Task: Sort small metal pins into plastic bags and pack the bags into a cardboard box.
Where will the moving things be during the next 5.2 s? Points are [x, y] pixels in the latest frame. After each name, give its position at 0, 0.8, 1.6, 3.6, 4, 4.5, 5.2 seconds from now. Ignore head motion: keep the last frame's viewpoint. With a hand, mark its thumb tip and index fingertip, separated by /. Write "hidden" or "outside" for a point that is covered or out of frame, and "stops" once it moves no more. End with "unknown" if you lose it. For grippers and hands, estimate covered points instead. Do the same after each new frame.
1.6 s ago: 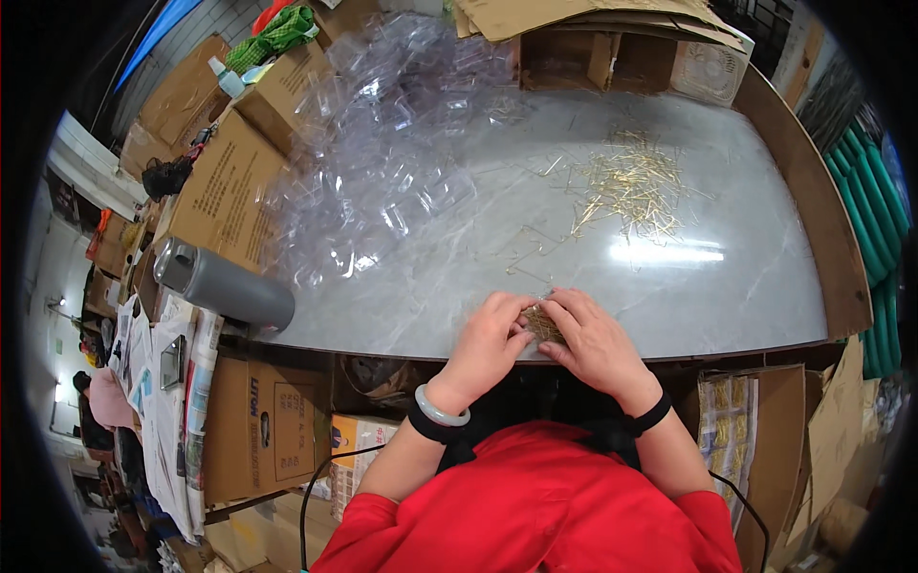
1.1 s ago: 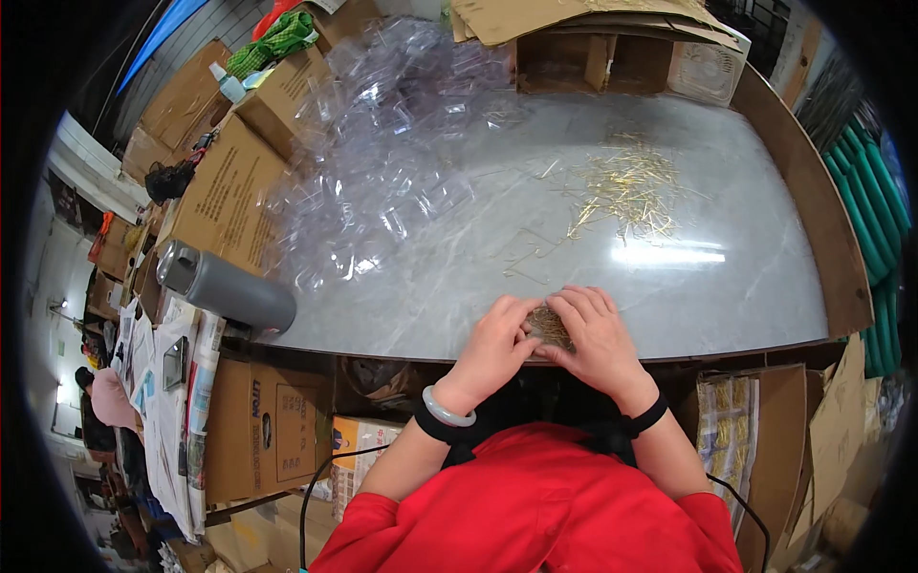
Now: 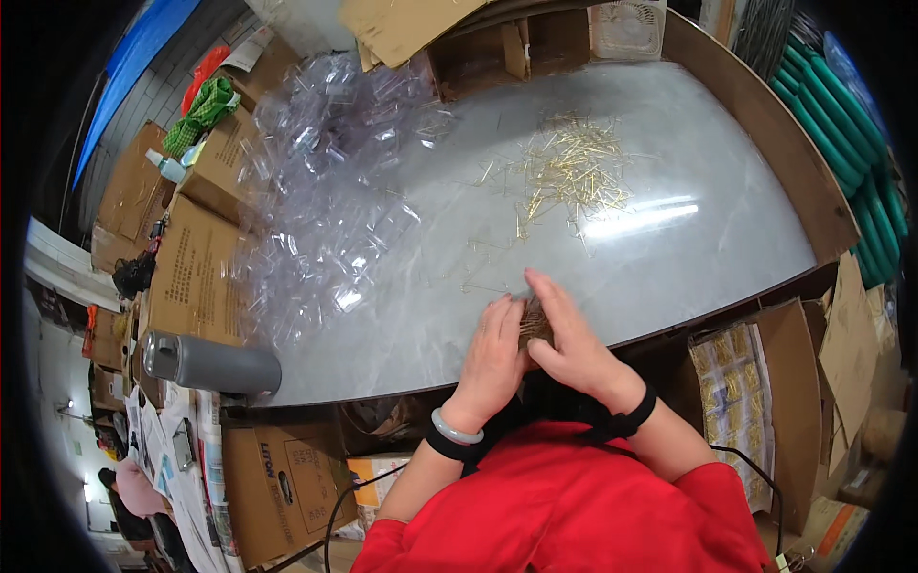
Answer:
bunch of gold metal pins: [534, 324] [520, 329] [506, 334] [531, 321] stops
clear plastic blister tray: hidden hidden hidden [468, 381] [474, 371] [540, 358] [536, 360]
left hand: [524, 346]/[521, 296] [530, 351]/[507, 285] [500, 360]/[493, 303] [482, 385]/[456, 347] [471, 401]/[465, 398] [526, 395]/[524, 393] [525, 391]/[528, 382]
right hand: [531, 335]/[529, 277] [523, 342]/[515, 288] [526, 345]/[512, 305] [485, 405]/[479, 396] [500, 405]/[489, 396] [543, 382]/[534, 376] [547, 388]/[542, 385]

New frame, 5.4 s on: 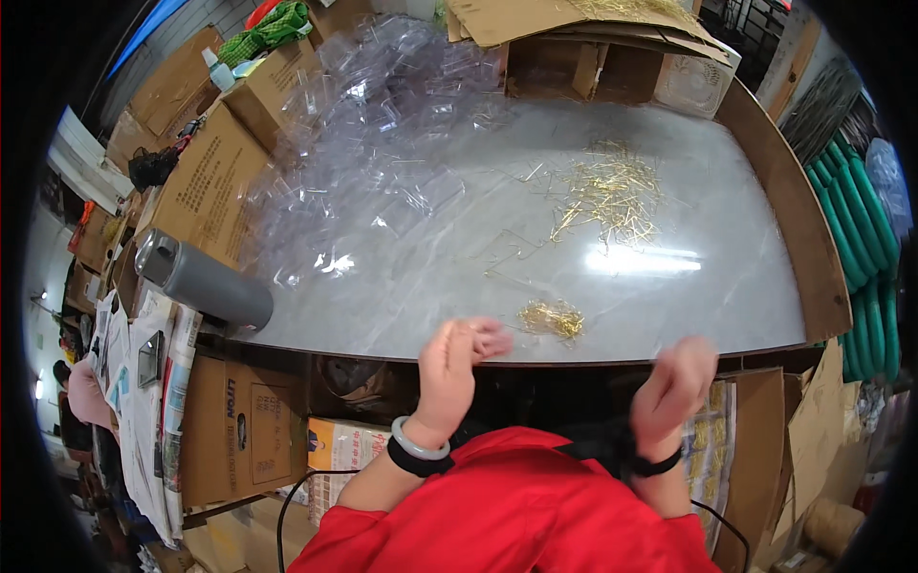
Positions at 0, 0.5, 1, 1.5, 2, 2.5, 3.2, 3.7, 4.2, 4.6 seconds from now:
bunch of gold metal pins: [551, 318] [546, 317] [540, 317] [530, 322] [504, 400] [521, 331] [538, 344] [544, 338] [540, 328] [540, 327]
clear plastic blister tray: [488, 338] [493, 327] [506, 389] [514, 384] [507, 395] [521, 333] [536, 345] [543, 339] [539, 329] [540, 328]
clear plastic blister tray: [677, 351] [699, 293] stops
left hand: [465, 327]/[484, 346] [481, 315]/[493, 333] [459, 384]/[463, 400] [513, 388]/[515, 364] [504, 409]/[503, 358] [519, 348]/[492, 294] [516, 355]/[525, 306] [520, 353]/[530, 318] stops
right hand: [668, 349]/[666, 350] [564, 338]/[564, 296] [561, 333]/[556, 306] [557, 337]/[546, 311] [537, 409]/[523, 385] [541, 345]/[531, 307] [550, 349]/[541, 318] [561, 341]/[566, 330] [555, 346]/[562, 333] [552, 321]/[555, 306]

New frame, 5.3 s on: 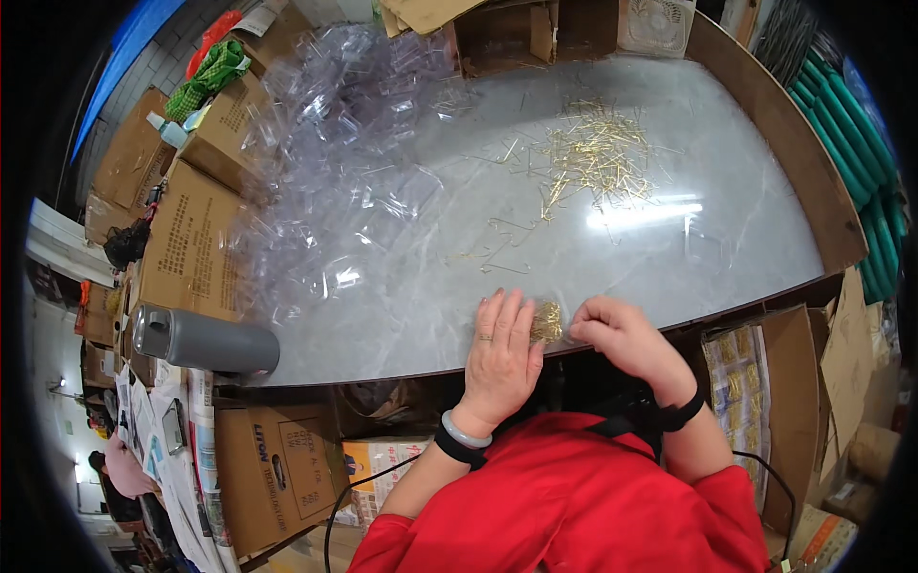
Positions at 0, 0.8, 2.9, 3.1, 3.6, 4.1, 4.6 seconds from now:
bunch of gold metal pins: [545, 321] [543, 321] [457, 294] stops
clear plastic blister tray: [545, 321] [545, 321] [457, 295] stops
bunch of gold metal pins: hidden hidden [589, 223] [579, 223] [586, 240] [571, 248] [551, 283]
left hand: [536, 341]/[529, 301] [527, 331]/[522, 299] [528, 364]/[519, 336] [536, 352]/[528, 324] [546, 342]/[531, 308] [545, 344]/[528, 309] [543, 339]/[520, 292]
right hand: [572, 329]/[576, 333] [565, 297]/[565, 285] [564, 307]/[556, 261] [562, 293]/[553, 258] [566, 308]/[563, 267] [563, 313]/[551, 285] [563, 316]/[558, 287]

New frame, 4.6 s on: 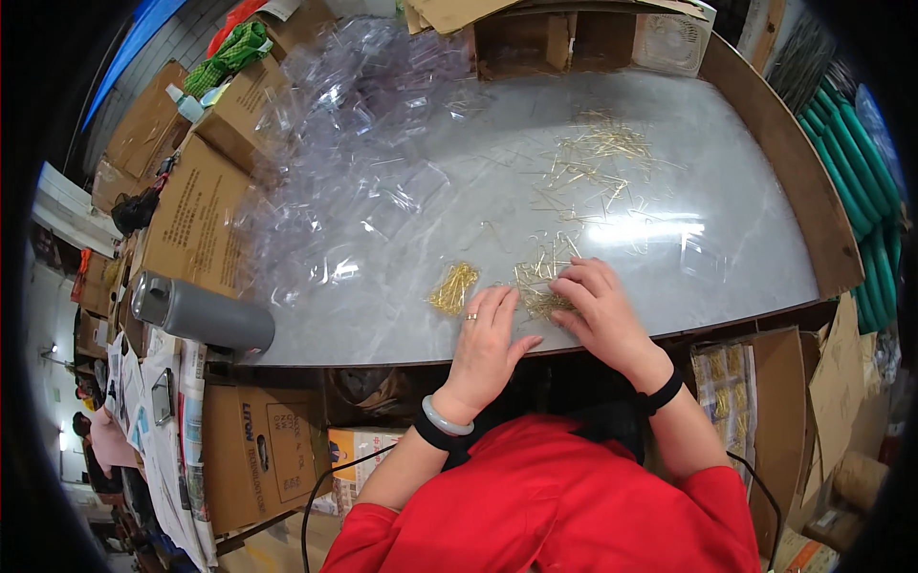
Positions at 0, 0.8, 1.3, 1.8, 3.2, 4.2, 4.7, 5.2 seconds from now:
bunch of gold metal pins: [545, 284] [541, 293] [538, 291] [557, 291] [546, 314] [555, 310] [553, 311] [539, 291]
left hand: [534, 339]/[514, 291] [548, 325]/[524, 295] [549, 323]/[527, 281] [540, 320]/[547, 292] [546, 332]/[538, 288] [548, 330]/[547, 282] [546, 336]/[540, 276] [507, 344]/[490, 314]
right hand: [555, 317]/[552, 289] [557, 300]/[556, 274] [557, 320]/[547, 293] [552, 285]/[564, 260] [548, 340]/[539, 282] [576, 335]/[565, 284] [569, 339]/[567, 291] [565, 310]/[563, 284]

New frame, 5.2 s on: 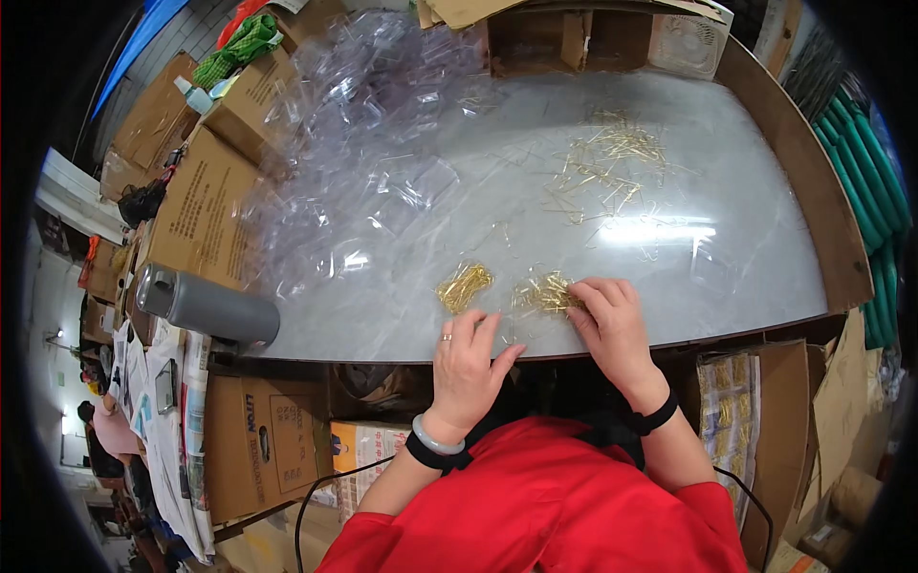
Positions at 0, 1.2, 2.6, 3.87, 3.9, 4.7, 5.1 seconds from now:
bunch of gold metal pins: [546, 294] [554, 306] [562, 306] [583, 318] [583, 316] [590, 310] [588, 309]
left hand: [513, 346]/[496, 315] [547, 317]/[539, 276] [544, 333]/[548, 293] [576, 334]/[579, 292] [575, 333]/[578, 293] [578, 339]/[580, 289] [578, 340]/[577, 286]
right hand: [572, 315]/[571, 288] [576, 329]/[567, 292] [574, 327]/[579, 277] [581, 339]/[593, 272] [578, 341]/[587, 270] [617, 323]/[616, 291] [611, 325]/[606, 285]

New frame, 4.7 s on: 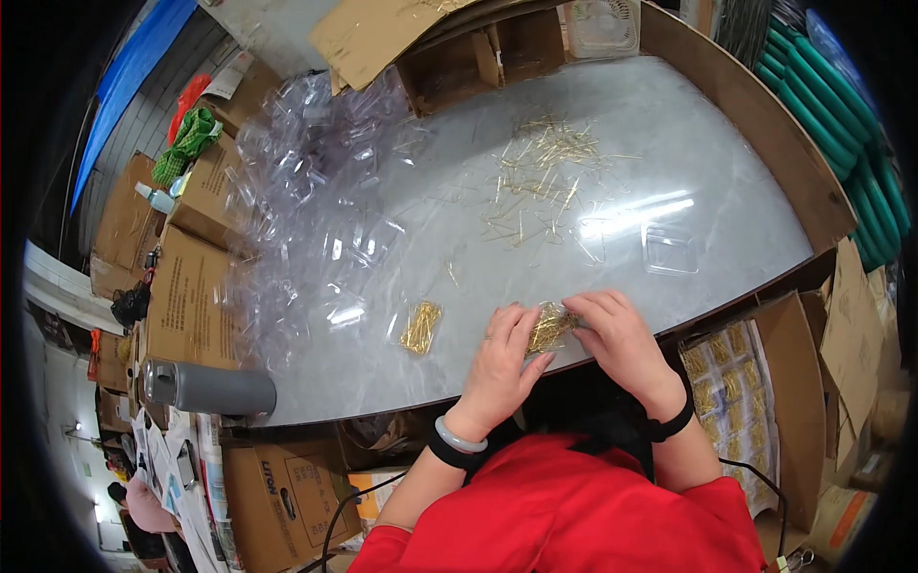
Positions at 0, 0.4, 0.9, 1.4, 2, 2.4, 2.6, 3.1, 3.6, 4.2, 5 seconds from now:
bunch of gold metal pins: [549, 327] [547, 326] [547, 332] [541, 335] [543, 333] [542, 334] [537, 337] [525, 348] [522, 330] [531, 328] [537, 341]
left hand: [545, 356]/[535, 309] [546, 358]/[531, 307] [546, 355]/[533, 318] [540, 355]/[530, 312] [544, 351]/[532, 315] [541, 353]/[533, 317] [539, 354]/[526, 312] [519, 371]/[495, 326] [521, 349]/[513, 316] [528, 349]/[514, 301] [536, 353]/[523, 303]
right hand: [580, 333]/[569, 303] [575, 336]/[558, 300] [587, 332]/[580, 318] [570, 321]/[555, 310] [562, 345]/[558, 318] [557, 334]/[548, 306] [541, 360]/[538, 305] [540, 354]/[526, 314] [545, 345]/[531, 311] [550, 338]/[534, 301] [554, 351]/[536, 317]

